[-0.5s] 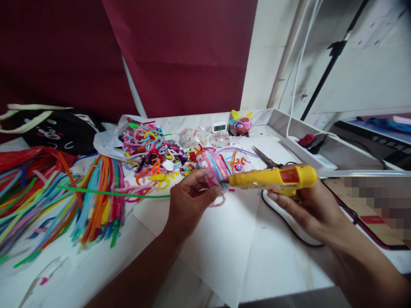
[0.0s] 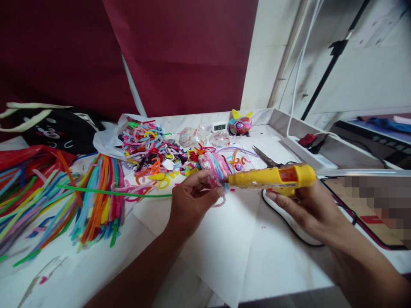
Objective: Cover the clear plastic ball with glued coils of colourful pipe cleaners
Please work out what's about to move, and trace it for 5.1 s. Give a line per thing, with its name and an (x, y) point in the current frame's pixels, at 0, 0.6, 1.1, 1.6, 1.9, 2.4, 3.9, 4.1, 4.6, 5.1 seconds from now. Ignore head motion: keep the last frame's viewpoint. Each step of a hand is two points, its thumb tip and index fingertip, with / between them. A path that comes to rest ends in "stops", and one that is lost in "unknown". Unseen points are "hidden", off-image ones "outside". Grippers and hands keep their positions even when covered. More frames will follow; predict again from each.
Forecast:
plastic ball with striped pipe cleaner coils: (215, 169) (216, 169) (199, 165) (189, 161) (195, 160) (193, 158) (195, 162) (195, 162) (198, 164) (201, 165)
yellow hot glue gun: hidden (273, 177) (273, 175) (243, 211) (236, 226) stops
left hand: (225, 191)/(216, 174) (224, 190)/(218, 176) (205, 175)/(195, 164) (195, 170)/(185, 159) (202, 175)/(194, 164) (204, 179)/(195, 165) (194, 168)/(184, 162) (194, 169)/(185, 166) (195, 171)/(186, 166) (202, 174)/(192, 173)

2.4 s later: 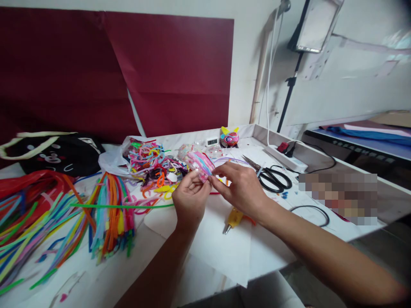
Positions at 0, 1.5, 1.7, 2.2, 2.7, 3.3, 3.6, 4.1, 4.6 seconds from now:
plastic ball with striped pipe cleaner coils: (200, 165) (202, 169) (202, 169) (204, 170) (207, 171) stops
left hand: (211, 180)/(202, 171) (202, 173)/(193, 170) (202, 174)/(194, 173) (203, 175)/(194, 173) (208, 177)/(200, 178) (211, 178)/(204, 178) (212, 177)/(204, 175) (208, 177)/(201, 176) (207, 179)/(200, 178)
right hand: (211, 178)/(213, 177) (214, 183)/(214, 184) (213, 180)/(214, 184) (210, 183)/(214, 187) (212, 184)/(220, 188) (213, 186)/(222, 189) (214, 185)/(223, 188) (213, 187)/(221, 190) (213, 188)/(221, 190)

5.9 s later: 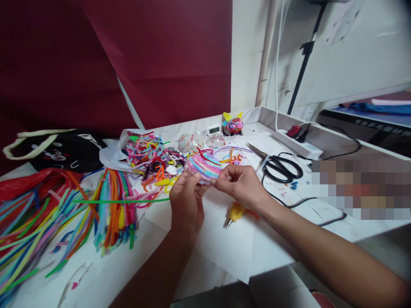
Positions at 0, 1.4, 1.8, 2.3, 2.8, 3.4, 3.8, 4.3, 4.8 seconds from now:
left hand: (202, 172)/(198, 171) (203, 170)/(196, 175) (200, 171)/(195, 174) (199, 171)/(195, 173) (197, 171)/(193, 170) (200, 169)/(200, 168) (213, 171)/(208, 172) (207, 171)/(198, 178) (207, 171)/(200, 177)
right hand: (215, 184)/(221, 185) (214, 179)/(215, 181) (211, 180)/(217, 181) (212, 177)/(219, 179) (214, 176)/(218, 177) (213, 176)/(217, 178) (212, 175)/(217, 177) (214, 176)/(217, 176) (216, 176)/(219, 179)

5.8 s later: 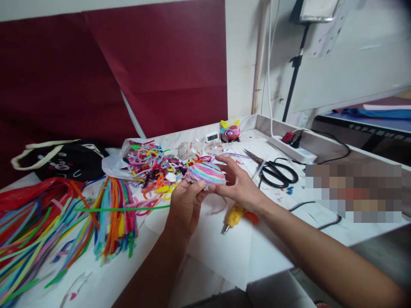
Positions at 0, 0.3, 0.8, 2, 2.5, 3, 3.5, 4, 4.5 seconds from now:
plastic ball with striped pipe cleaner coils: (205, 175) (207, 174) (208, 172) (201, 171) (202, 168) (197, 163) (194, 164) (196, 164) (202, 165)
yellow hot glue gun: (236, 215) (236, 215) (236, 215) (236, 215) (241, 210) (244, 209) (261, 175) (266, 181) (264, 194)
left hand: (206, 179)/(202, 183) (207, 180)/(206, 182) (209, 179)/(210, 177) (194, 175)/(193, 169) (193, 173)/(191, 172) (190, 172)/(187, 168) (190, 174)/(188, 171) (193, 175)/(193, 172) (200, 175)/(201, 173)
right hand: (208, 189)/(214, 159) (210, 188)/(213, 162) (209, 185)/(215, 161) (219, 187)/(216, 187) (262, 207)/(257, 203) (268, 207)/(263, 211) (273, 195)/(273, 178) (249, 194)/(257, 179) (248, 203)/(253, 187)

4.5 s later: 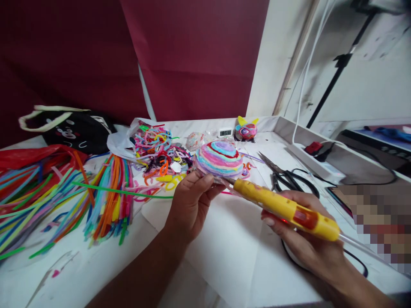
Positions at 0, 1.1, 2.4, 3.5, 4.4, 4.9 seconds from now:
right hand: (264, 217)/(273, 198) (266, 217)/(271, 202) (270, 218)/(272, 204) (272, 218)/(272, 204) (271, 220)/(270, 207) (272, 218)/(272, 205)

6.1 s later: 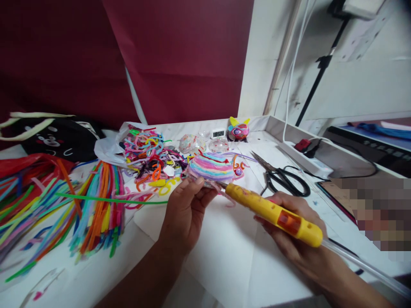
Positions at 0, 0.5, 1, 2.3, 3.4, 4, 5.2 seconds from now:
plastic ball with striped pipe cleaner coils: (211, 169) (210, 168) (208, 166) (207, 167) (188, 159) (196, 162) (211, 167)
yellow hot glue gun: (275, 214) (276, 213) (277, 210) (279, 206) (241, 209) (240, 215) (240, 215)
left hand: (206, 176)/(203, 177) (200, 175)/(199, 174) (195, 176)/(193, 174) (190, 176)/(189, 167) (175, 169)/(171, 168) (194, 174)/(189, 172) (205, 176)/(201, 175)
right hand: (265, 219)/(264, 207) (265, 217)/(265, 208) (266, 217)/(266, 206) (266, 212)/(269, 201) (250, 213)/(255, 209) (219, 185)/(226, 199) (229, 181)/(232, 185)

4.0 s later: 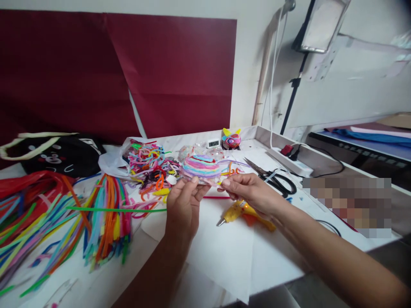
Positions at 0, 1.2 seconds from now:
plastic ball with striped pipe cleaner coils: (201, 168) (212, 171)
left hand: (200, 177)/(195, 177) (208, 179)/(204, 179)
right hand: (221, 184)/(227, 197) (228, 182)/(230, 185)

